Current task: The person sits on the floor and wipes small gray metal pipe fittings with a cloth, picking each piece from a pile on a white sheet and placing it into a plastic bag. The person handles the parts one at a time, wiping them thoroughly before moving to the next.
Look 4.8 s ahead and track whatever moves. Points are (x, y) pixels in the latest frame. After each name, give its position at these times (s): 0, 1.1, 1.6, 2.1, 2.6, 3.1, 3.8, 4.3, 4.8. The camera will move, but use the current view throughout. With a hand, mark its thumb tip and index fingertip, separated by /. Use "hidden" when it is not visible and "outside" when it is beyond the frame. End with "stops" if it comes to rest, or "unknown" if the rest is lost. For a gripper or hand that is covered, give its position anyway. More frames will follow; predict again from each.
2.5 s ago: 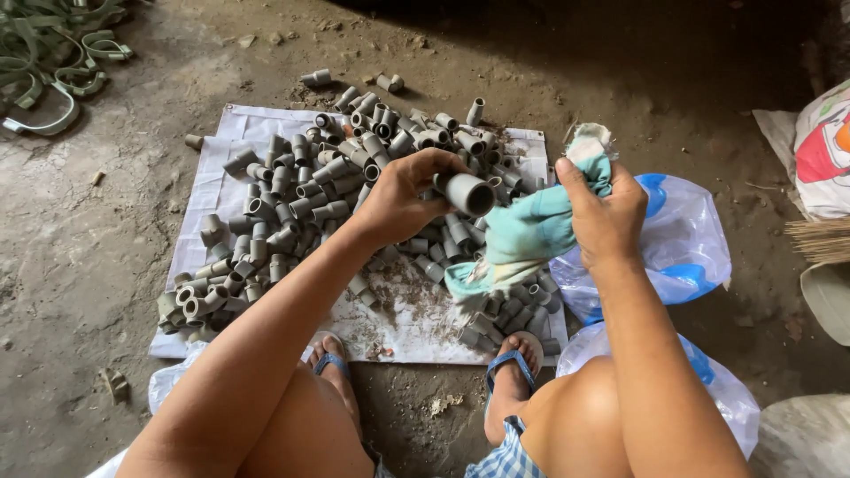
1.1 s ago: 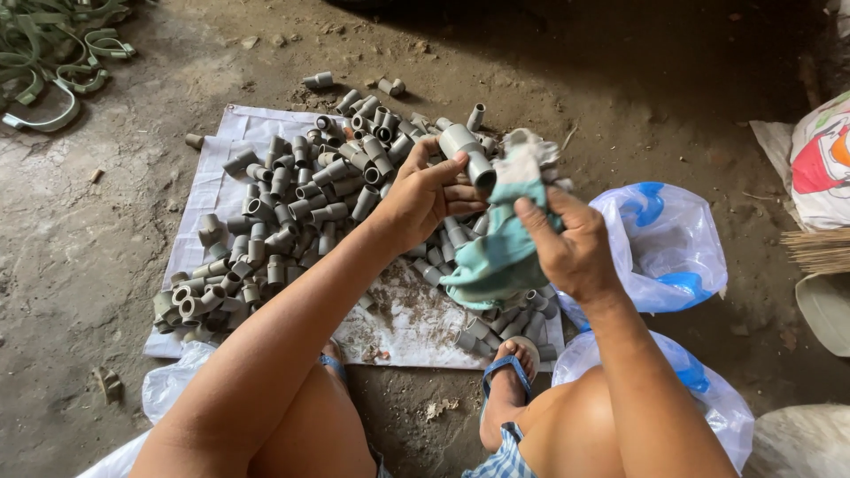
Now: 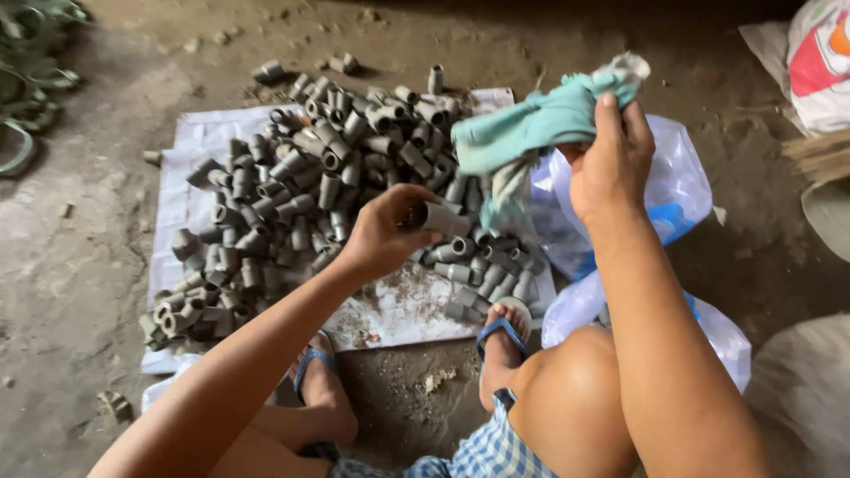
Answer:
teal and white cloth: (538, 130) (585, 168) (574, 172) (544, 180) (408, 221) (374, 241) (404, 259) (386, 203) (429, 174)
gray pipe fitting: (461, 304) (461, 304) (461, 304) (455, 256) hidden hidden hidden (382, 155) (348, 159)
left hand: (438, 238)/(433, 201) (527, 303)/(532, 296) (454, 329)/(455, 311) (446, 267)/(457, 252) (433, 167)/(431, 175) (339, 104)/(373, 135) (338, 131)/(363, 158) (343, 143)/(375, 156) (298, 144)/(327, 163)
right hand: (607, 95)/(595, 87) (650, 136)/(644, 155) (631, 134)/(619, 131) (594, 146)/(612, 176) (436, 152)/(446, 163) (366, 199)/(378, 141) (427, 184)/(404, 137) (379, 135)/(393, 135) (470, 104)/(453, 91)

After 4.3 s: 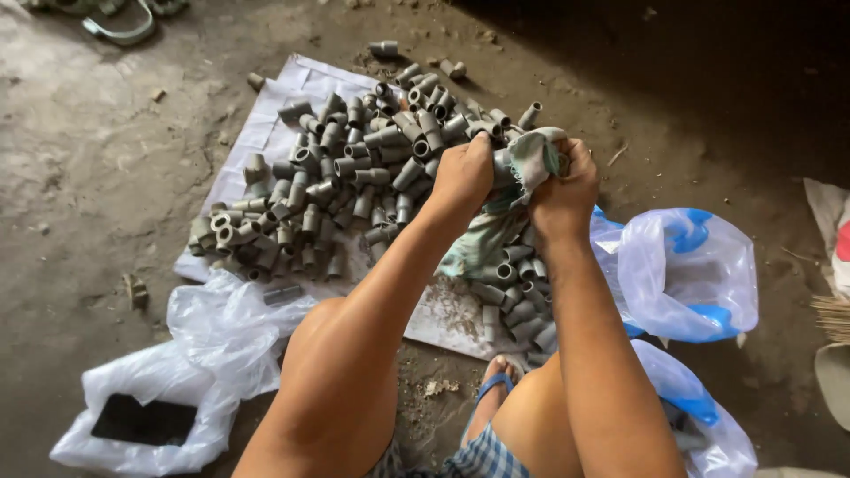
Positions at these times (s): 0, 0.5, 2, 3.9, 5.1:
teal and white cloth: (505, 206) (552, 196) (528, 203) (625, 265) (614, 254)
gray pipe fitting: (502, 165) (477, 156) (526, 145) (702, 195) (669, 207)
gray pipe fitting: hidden hidden hidden (426, 230) (557, 210)
left hand: (482, 141)/(496, 163) (448, 126)/(460, 152) (520, 130)/(505, 127) (420, 241)/(425, 241) (522, 219)/(547, 201)
right hand: (529, 146)/(540, 151) (623, 152)/(607, 135) (581, 145)/(555, 146) (733, 239)/(701, 200) (685, 200)/(679, 202)

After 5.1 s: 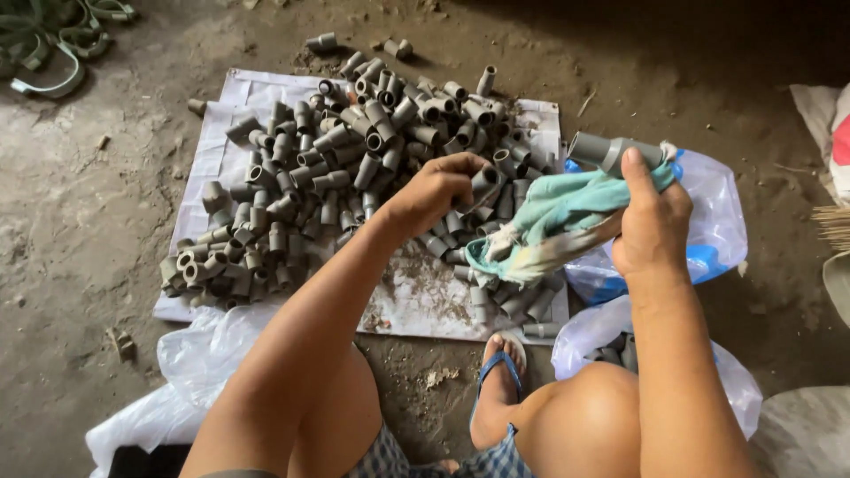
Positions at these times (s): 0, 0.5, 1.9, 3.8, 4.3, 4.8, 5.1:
teal and white cloth: (564, 215) (565, 213) (543, 213) hidden hidden (534, 221) (491, 228)
gray pipe fitting: (615, 154) (618, 155) (560, 159) hidden hidden (573, 156) (524, 138)
gray pipe fitting: (478, 187) (462, 215) (426, 277) (319, 212) hidden hidden hidden
left hand: (470, 195)/(494, 170) (457, 214)/(464, 208) (483, 126)/(493, 108) (318, 228)/(304, 227) (208, 234)/(193, 239) (231, 122)/(234, 130) (475, 169)/(463, 109)
right hand: (623, 145)/(623, 146) (635, 156)/(629, 157) (576, 153)/(573, 163) unknown

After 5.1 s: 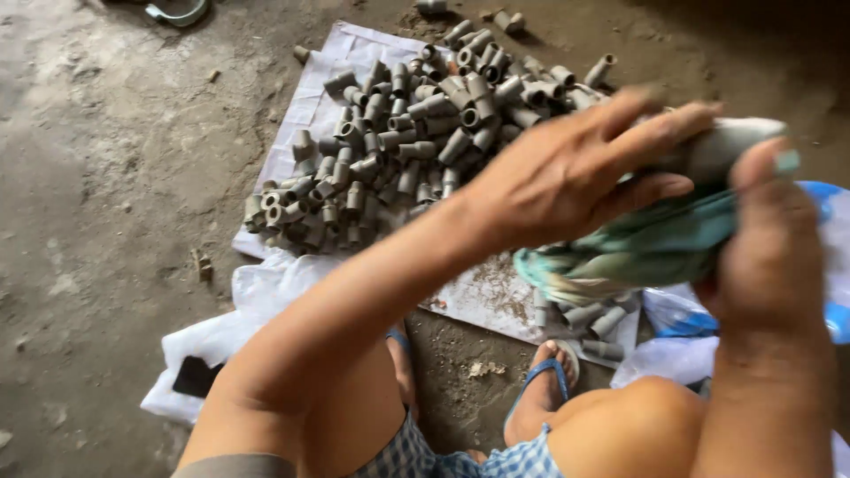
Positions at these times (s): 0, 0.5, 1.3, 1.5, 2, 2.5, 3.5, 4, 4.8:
teal and white cloth: (637, 246) (566, 246) (564, 213) (602, 205) (588, 220) (642, 194) (635, 187) (649, 135) (672, 186)
gray pipe fitting: (717, 149) (622, 163) (617, 141) (591, 135) (574, 106) (636, 129) (560, 217) (714, 373) hidden
left hand: (664, 177)/(670, 103) (601, 138)/(598, 179) (656, 117)/(621, 122) (634, 116)/(616, 136) (546, 72)/(615, 102) (609, 165)/(616, 108) (569, 194)/(550, 220) (719, 372)/(692, 342) (693, 385)/(731, 366)
right hand: (747, 158)/(718, 182) (613, 179)/(652, 198) (661, 131)/(647, 162) (720, 95)/(669, 126) (640, 153)/(619, 193) (793, 104)/(739, 123) (708, 122)/(700, 133) (660, 139)/(657, 124) (721, 166)/(732, 144)

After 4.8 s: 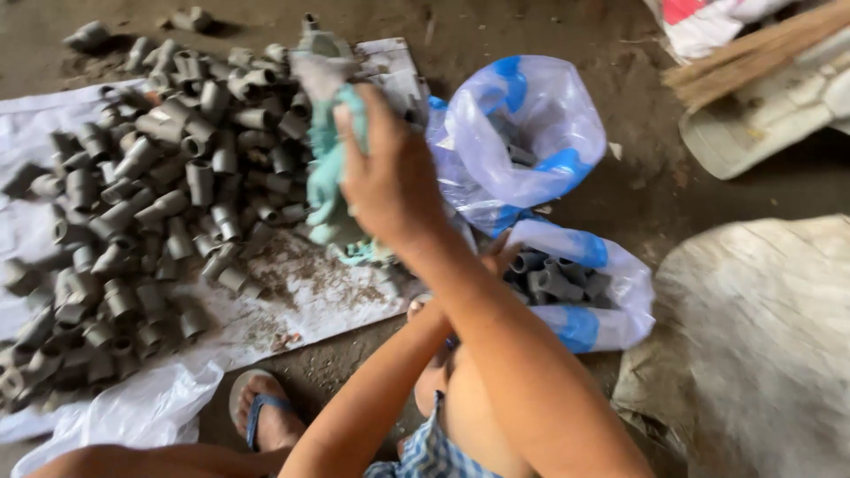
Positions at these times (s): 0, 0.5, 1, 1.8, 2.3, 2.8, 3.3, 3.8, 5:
teal and white cloth: (332, 159) (517, 126) (432, 120) (437, 142) (294, 221) (262, 275) (237, 152) (232, 306) (206, 276)
gray pipe fitting: hidden (311, 236) (311, 236) (283, 145) (219, 160) (223, 145) (192, 157) (231, 226) (186, 201)
left hand: (507, 288)/(525, 255) (400, 283)/(403, 283) (330, 261)/(338, 234) (272, 147)/(258, 150) (231, 155)/(256, 186) (203, 137)/(241, 175) (208, 164)/(204, 147) (179, 172)/(212, 218) (162, 174)/(159, 167)
right hand: (353, 121)/(357, 94) (631, 105)/(620, 103) (498, 81)/(502, 67) (500, 77)/(503, 33) (286, 159)/(303, 160) (238, 191)/(273, 155) (209, 77)/(221, 81) (206, 270)/(228, 269) (179, 200)/(186, 235)

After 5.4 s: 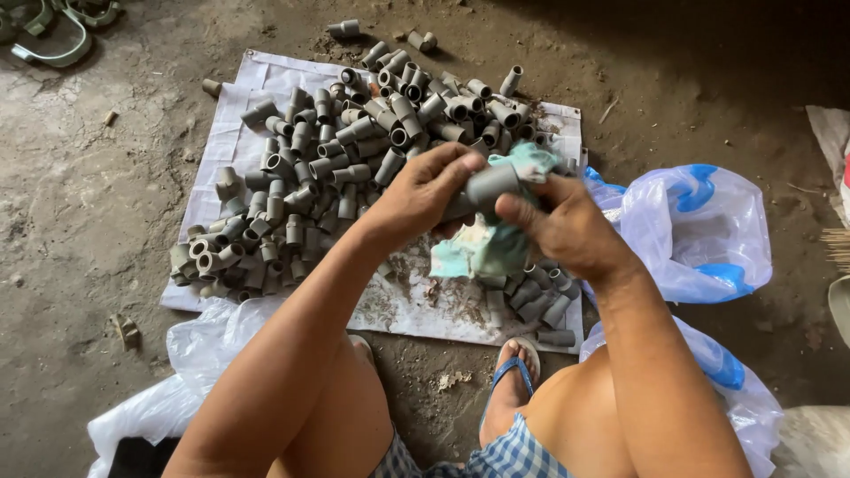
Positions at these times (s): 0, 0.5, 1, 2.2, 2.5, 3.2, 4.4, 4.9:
teal and white cloth: (498, 226) (534, 184) (483, 203) (542, 217) (516, 229) (540, 228) (644, 193) hidden
gray pipe fitting: (481, 191) (492, 165) (433, 119) (506, 187) (482, 159) hidden hidden hidden
left hand: (477, 161)/(486, 173) (518, 147)/(515, 182) (390, 79)/(439, 109) (500, 149)/(490, 151) (495, 166)/(487, 161) (537, 199)/(527, 185) (639, 362)/(620, 357) (494, 322)/(490, 319)
right hand: (486, 198)/(489, 202) (558, 141)/(535, 162) (484, 219)/(478, 191) (501, 215)/(553, 130) (519, 189)/(543, 125) (552, 175)/(570, 155) (754, 162)/(691, 133) unknown

